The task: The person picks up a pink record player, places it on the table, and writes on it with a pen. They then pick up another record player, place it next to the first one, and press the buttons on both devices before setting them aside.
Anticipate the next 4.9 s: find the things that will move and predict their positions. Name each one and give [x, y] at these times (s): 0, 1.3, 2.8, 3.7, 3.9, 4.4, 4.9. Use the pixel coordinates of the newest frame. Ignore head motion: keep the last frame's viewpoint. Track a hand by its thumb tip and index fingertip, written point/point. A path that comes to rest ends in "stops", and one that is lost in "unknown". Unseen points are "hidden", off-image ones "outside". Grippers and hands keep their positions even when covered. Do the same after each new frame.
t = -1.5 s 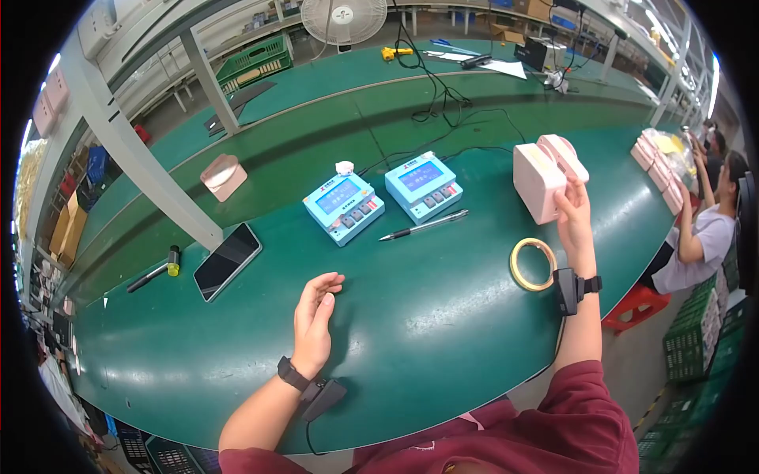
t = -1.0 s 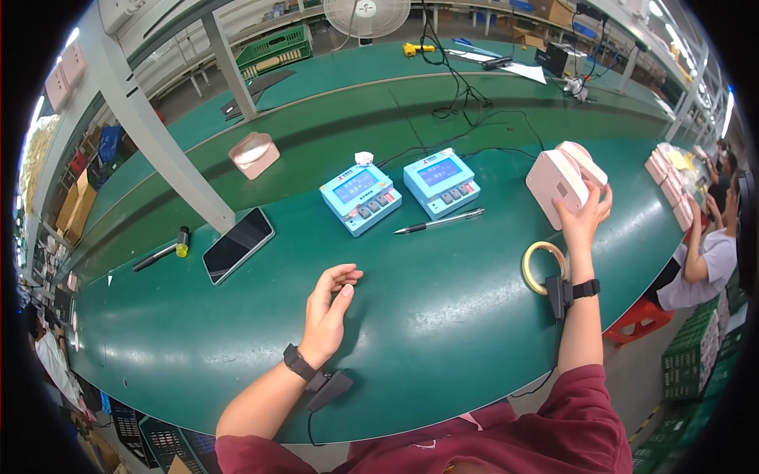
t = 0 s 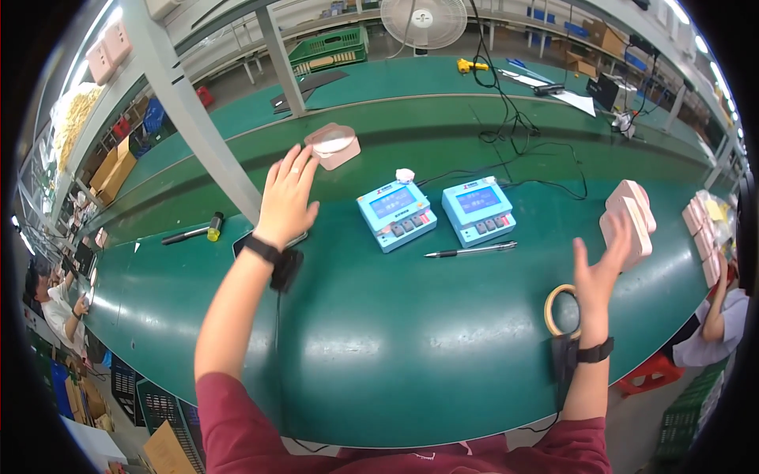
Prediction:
pink record player: [333, 146] [409, 338] [403, 320] stops
left hand: [311, 200]/[318, 157] [445, 304]/[390, 292] [377, 347]/[381, 271] [374, 342]/[373, 265] [373, 343]/[374, 267] unknown
right hand: [581, 240]/[612, 212] [510, 286]/[513, 258] [496, 313]/[499, 278] [492, 309]/[494, 279] [491, 310]/[493, 280] unknown

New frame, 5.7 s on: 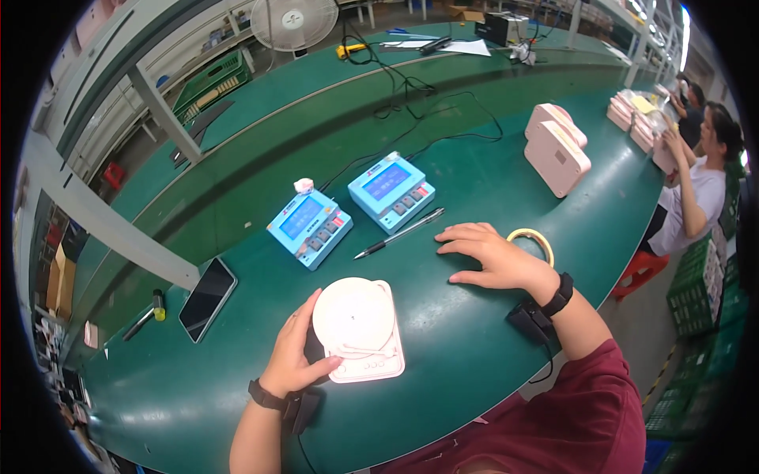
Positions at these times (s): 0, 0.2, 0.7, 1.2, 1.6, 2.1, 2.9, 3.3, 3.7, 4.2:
clear pen with black grip: [398, 233] [398, 233] [392, 235] [408, 274] [397, 278] [467, 237] [482, 259] stops
right hand: [453, 281]/[443, 253] [454, 281]/[443, 254] [441, 250]/[431, 220] [455, 254]/[457, 237] [431, 292]/[416, 271] [471, 259]/[445, 237] [448, 257]/[464, 263] [450, 258]/[467, 263] [451, 259]/[469, 263] [454, 250]/[471, 255]

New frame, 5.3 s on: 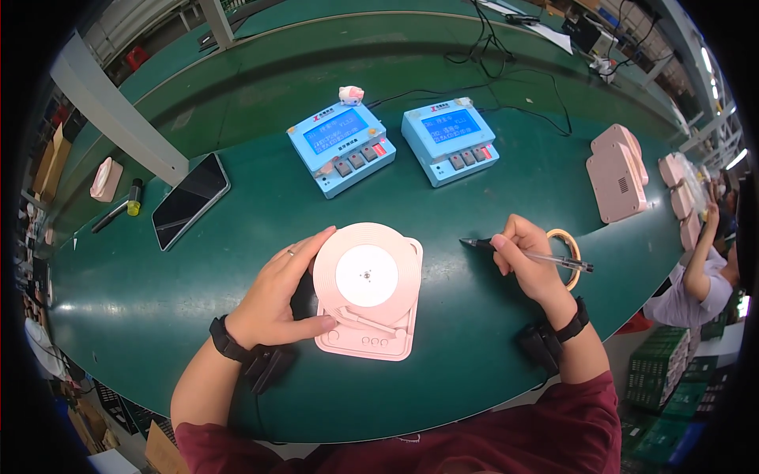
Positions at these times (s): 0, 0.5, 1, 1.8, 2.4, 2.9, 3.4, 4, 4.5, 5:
pink record player: hidden hidden hidden [368, 289] [398, 269] [408, 263] [409, 261] [414, 259] stops
clear pen with black grip: [528, 254] [529, 254] [536, 246] [511, 269] [499, 275] [490, 277] [493, 270] [501, 265] [508, 261] [505, 267]
right hand: [491, 237]/[506, 250] [492, 238]/[507, 250] [502, 230]/[513, 242] [480, 263]/[485, 254] [457, 276]/[462, 232] [447, 298]/[452, 233] [451, 290]/[458, 230] unknown

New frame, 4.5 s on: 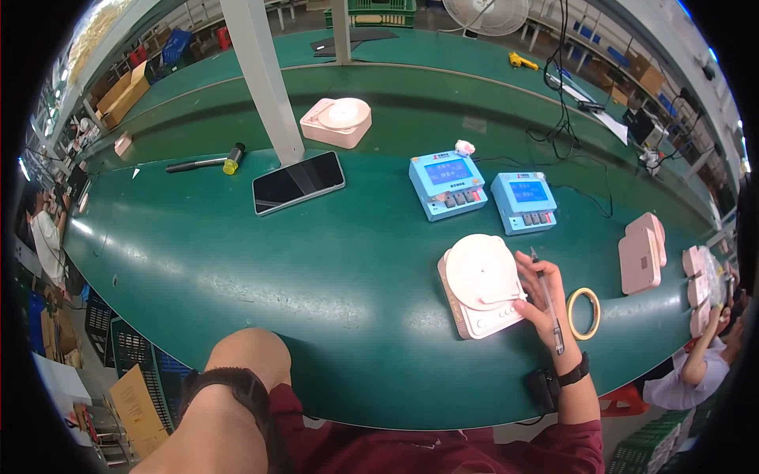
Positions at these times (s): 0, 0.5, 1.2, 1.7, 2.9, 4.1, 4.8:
pink record player: [482, 286] [481, 287] [471, 292] [471, 288] [490, 289] [493, 290] [510, 272]
pink record player: [336, 122] [336, 122] [394, 128] [388, 103] [411, 274] stops
clear pen with black grip: [548, 301] [545, 305] [531, 313] [527, 309] [541, 302] [546, 307] [561, 314]
right hand: [514, 305]/[530, 264] [513, 307]/[527, 270] [497, 315]/[511, 280] [495, 309]/[508, 278] [521, 314]/[526, 270] [522, 315]/[530, 280] [531, 290]/[547, 294]

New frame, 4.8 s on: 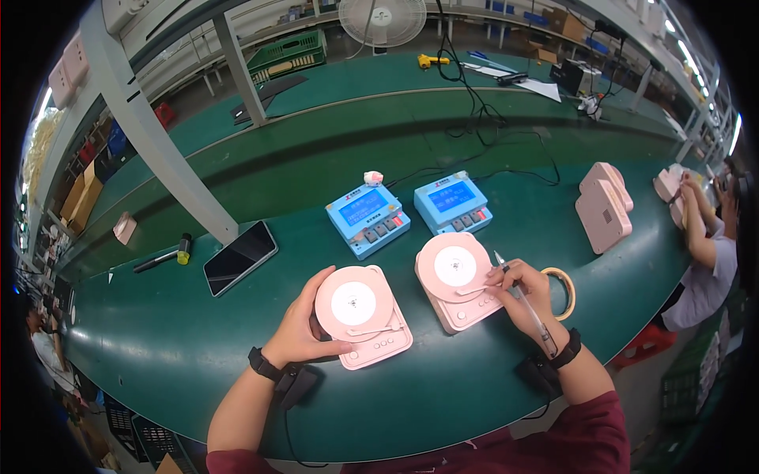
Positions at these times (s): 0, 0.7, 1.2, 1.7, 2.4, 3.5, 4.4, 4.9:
clear pen with black grip: [527, 303] [515, 311] [518, 309] [514, 298] [516, 287] [509, 296] [482, 259] [482, 259]
right hand: [487, 291]/[504, 289] [485, 296]/[496, 293] [483, 300]/[495, 294] [483, 301]/[497, 279] [485, 304]/[492, 260] [475, 311]/[487, 260] [493, 305]/[483, 285] [474, 345]/[461, 328]

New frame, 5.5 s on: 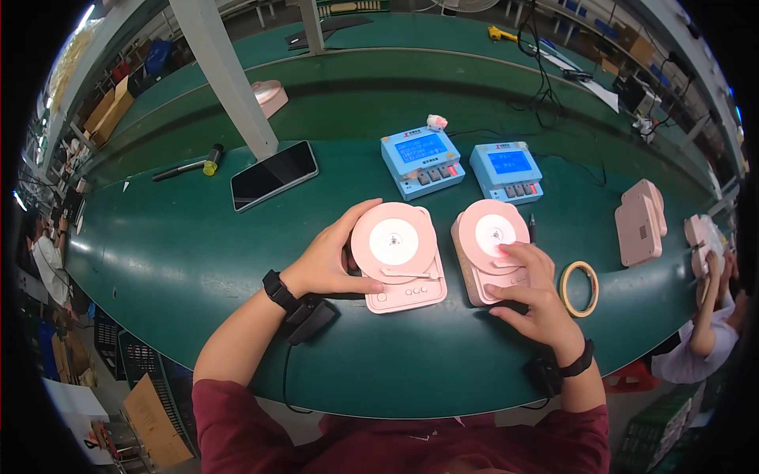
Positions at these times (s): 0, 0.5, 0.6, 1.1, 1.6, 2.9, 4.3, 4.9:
pink record player: [492, 251] [492, 252] [491, 252] [492, 251] [492, 259] [619, 230] [629, 227] [629, 227]
pink record player: [398, 256] [399, 256] [399, 256] [399, 256] [397, 257] [393, 257] [465, 256] [463, 259]
pink record player: [267, 98] [267, 98] [267, 98] [267, 98] [267, 98] [267, 98] [415, 44] [352, 247]
right hand: [496, 315]/[490, 293] [496, 316]/[489, 293] [496, 315]/[489, 292] [498, 310]/[489, 292] [499, 314]/[491, 300] [633, 233]/[647, 230] [492, 312]/[505, 241] [494, 278]/[489, 232]

